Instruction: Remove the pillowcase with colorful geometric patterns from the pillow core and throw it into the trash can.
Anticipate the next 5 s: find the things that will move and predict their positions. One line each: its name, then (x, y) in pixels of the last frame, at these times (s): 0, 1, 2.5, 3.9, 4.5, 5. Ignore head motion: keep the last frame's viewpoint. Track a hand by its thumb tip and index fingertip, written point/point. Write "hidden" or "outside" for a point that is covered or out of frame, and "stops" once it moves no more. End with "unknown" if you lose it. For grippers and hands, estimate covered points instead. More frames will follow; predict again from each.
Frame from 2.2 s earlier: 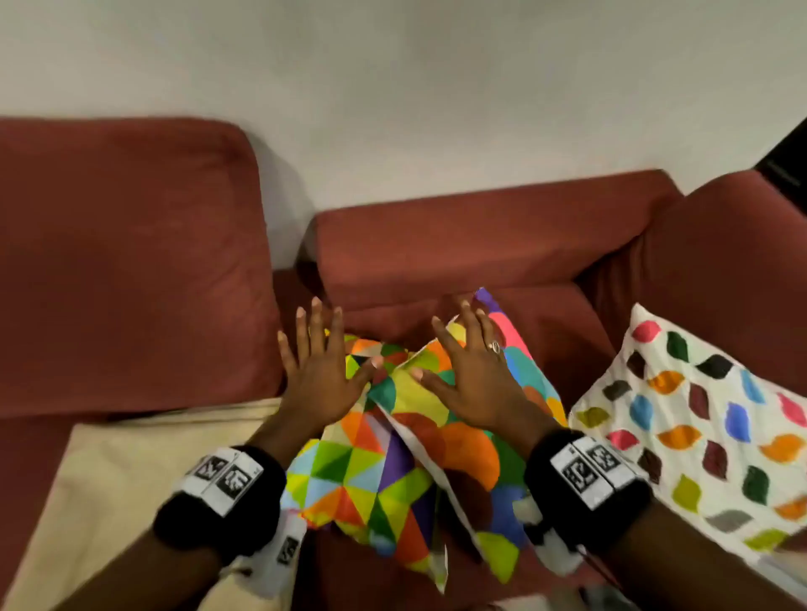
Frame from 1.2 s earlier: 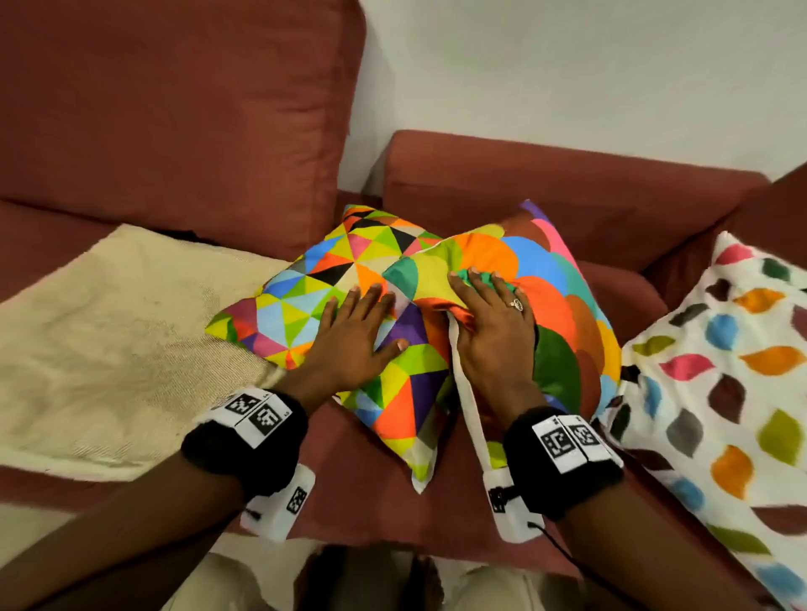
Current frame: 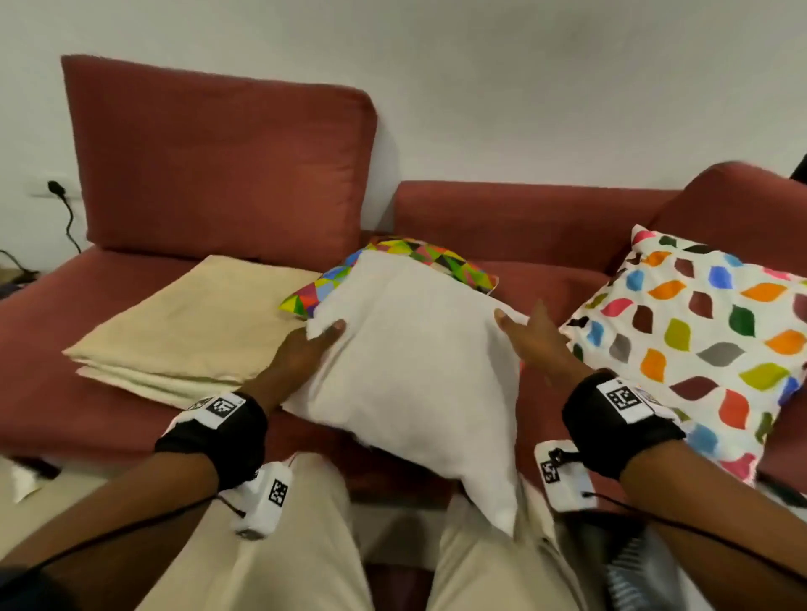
colorful scallop-pattern pillowcase: (414, 365) (398, 377) (379, 392) (389, 405) (379, 418) (380, 426)
left hand: (345, 321)/(336, 326) (316, 320)/(315, 336) (287, 401)/(282, 373) (366, 376)/(351, 357) (358, 323)/(351, 327) (375, 362)/(360, 348)
right hand: (494, 310)/(525, 303) (292, 407)/(304, 382) (315, 392)/(315, 392) (417, 326)/(415, 331) (361, 338)/(385, 336) (380, 327)/(394, 328)

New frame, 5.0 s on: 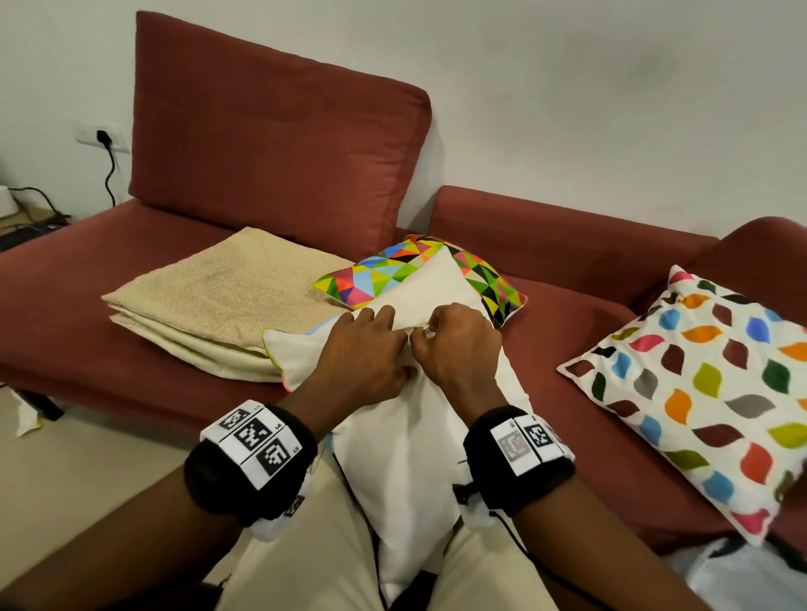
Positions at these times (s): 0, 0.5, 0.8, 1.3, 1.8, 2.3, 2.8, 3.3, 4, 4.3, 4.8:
colorful scallop-pattern pillowcase: (406, 422) (417, 424) (436, 422) (428, 418) (416, 431) (408, 430) (411, 473) (429, 432) (463, 379) (484, 336) (436, 377)
white pillow core: hidden hidden hidden hidden (425, 352) (406, 349) (441, 375) (441, 340) (481, 262) (559, 218) (537, 410)
left hand: (411, 358)/(396, 343) (427, 358)/(415, 356) (431, 380)/(421, 371) (450, 385)/(422, 387) (403, 338)/(409, 309) (396, 327)/(399, 292) (392, 306)/(385, 302) (371, 325)/(354, 348) (402, 260)/(388, 277) (415, 271)/(378, 267) (381, 351)/(366, 349)
right hand: (421, 325)/(433, 329) (453, 328)/(458, 335) (505, 310)/(508, 313) (507, 309)/(514, 315) (458, 330)/(453, 321) (398, 361)/(434, 292) (468, 407)/(458, 371) (463, 364)/(456, 303) (514, 283)/(519, 274) (579, 245)/(588, 246) (526, 341)/(535, 356)

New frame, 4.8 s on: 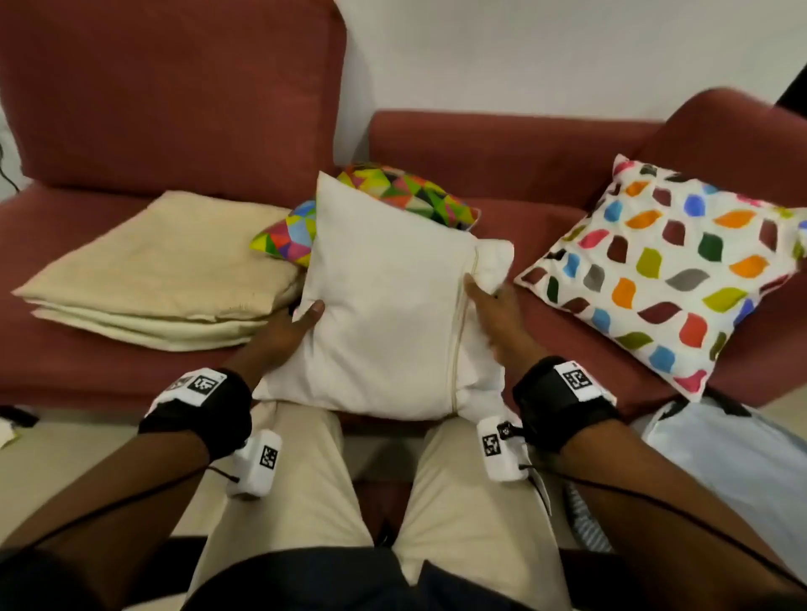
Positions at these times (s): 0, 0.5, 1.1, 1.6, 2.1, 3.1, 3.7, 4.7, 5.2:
colorful scallop-pattern pillowcase: (385, 309) (371, 290) (304, 247) (287, 282) (306, 278) (269, 231) (253, 285) (263, 250) (418, 194)
white pillow core: (485, 321) (477, 313) (419, 261) (377, 306) (404, 267) (367, 272) (373, 331) (476, 229) (495, 235)
left hand: (322, 293)/(313, 295) (292, 279)/(285, 305) (176, 252)/(190, 260) (221, 271)/(228, 276) (325, 339)/(292, 236) (182, 248)/(196, 252) (177, 277)/(189, 287) (189, 190)/(199, 194) (358, 100)/(377, 116)
right hand: (464, 256)/(481, 270) (432, 343)/(494, 275) (416, 304)/(417, 285) (403, 381)/(391, 324) (439, 261)/(424, 242) (337, 304)/(339, 295) (474, 318)/(452, 315) (536, 230)/(553, 228) (493, 218)/(536, 208)

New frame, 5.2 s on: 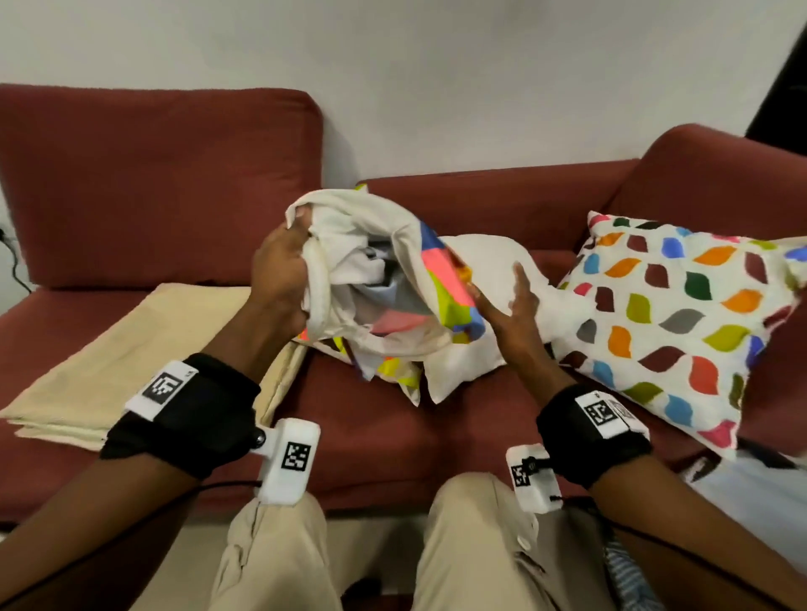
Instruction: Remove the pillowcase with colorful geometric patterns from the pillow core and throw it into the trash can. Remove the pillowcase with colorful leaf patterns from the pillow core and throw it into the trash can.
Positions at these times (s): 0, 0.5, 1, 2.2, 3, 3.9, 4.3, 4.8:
colorful scallop-pattern pillowcase: (378, 283) (644, 384) (765, 540) hidden hidden hidden hidden hidden
colorful triangle-pattern pillowcase: (378, 368) (378, 368) (378, 368) (325, 289) (342, 360) (353, 455) (359, 454) (371, 493)
left hand: (305, 205)/(327, 216) (650, 392)/(618, 386) (676, 483)/(679, 470) (357, 313)/(354, 330) (317, 405)/(342, 406) (467, 433)/(463, 413) (484, 434)/(472, 432) (416, 426)/(423, 414)
right hand: (462, 293)/(510, 272) (669, 395)/(669, 374) (773, 544)/outside (405, 378)/(406, 320) (447, 326)/(487, 266) (477, 455)/(480, 426) (490, 455)/(492, 436) (497, 456)/(491, 437)

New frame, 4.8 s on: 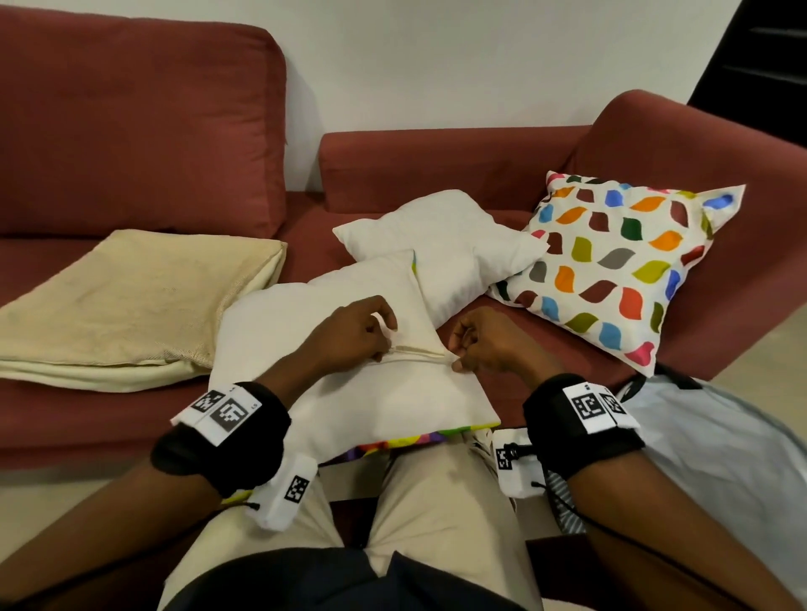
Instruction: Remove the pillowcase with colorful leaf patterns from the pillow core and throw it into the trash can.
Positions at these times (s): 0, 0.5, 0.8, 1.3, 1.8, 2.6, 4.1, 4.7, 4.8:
colorful triangle-pattern pillowcase: (347, 372) (327, 382) (293, 382) (298, 372) (293, 346) (320, 370) (320, 300) (304, 297) (310, 301)
white pillow core: hidden hidden hidden hidden (348, 373) (400, 362) (379, 185) (396, 269) (411, 288)
left hand: (386, 342)/(393, 330) (298, 355)/(299, 344) (266, 363)/(267, 344) (186, 420)/(205, 397) (245, 408)/(251, 395) (355, 369)/(359, 358) (206, 237)/(196, 214) (274, 179)/(296, 165) (294, 198)/(308, 177)
right hand: (458, 369)/(453, 353) (392, 365)/(397, 350) (280, 370)/(289, 356) (246, 416)/(248, 387) (279, 431)/(270, 445) (410, 402)/(412, 330) (383, 203)/(399, 216) (354, 264)/(377, 195) (351, 265)/(372, 224)

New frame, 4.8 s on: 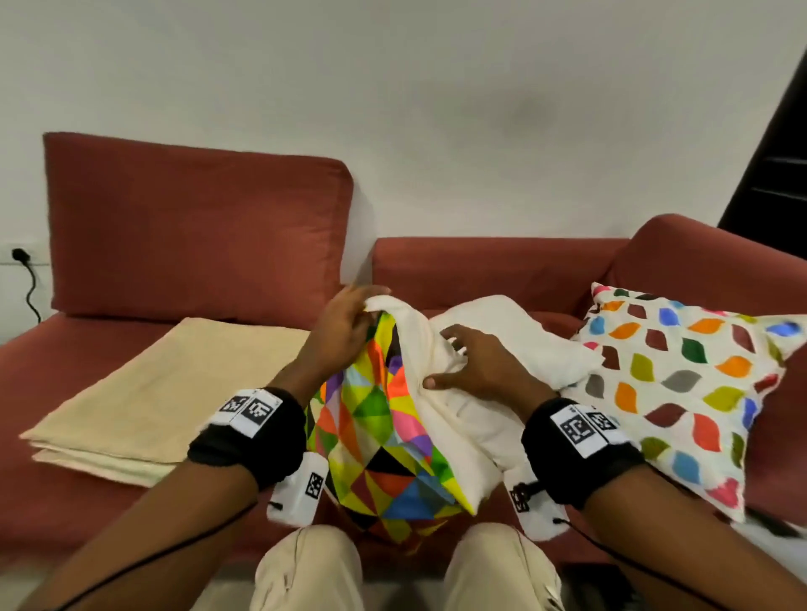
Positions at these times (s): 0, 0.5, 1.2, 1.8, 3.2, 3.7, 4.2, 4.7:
colorful triangle-pattern pillowcase: (385, 422) (392, 415) (409, 422) (379, 382) (377, 439) (340, 450) (323, 455) (307, 457)
white pillow core: (479, 409) (473, 387) (467, 352) (491, 385) (460, 474) (450, 460) (427, 471) (422, 451)
left hand: (373, 317)/(387, 298) (318, 315)/(313, 311) (340, 413)/(324, 447) (276, 394)/(286, 421) (459, 348)/(430, 341) (378, 328)/(368, 330) (369, 322)/(348, 331) (306, 329)/(290, 330)
right hand: (422, 383)/(440, 341) (466, 364)/(482, 368) (479, 384)/(508, 393) (488, 385)/(486, 390) (447, 408)/(470, 367) (479, 432)/(488, 405) (391, 426)/(413, 347) (429, 411)/(412, 369)

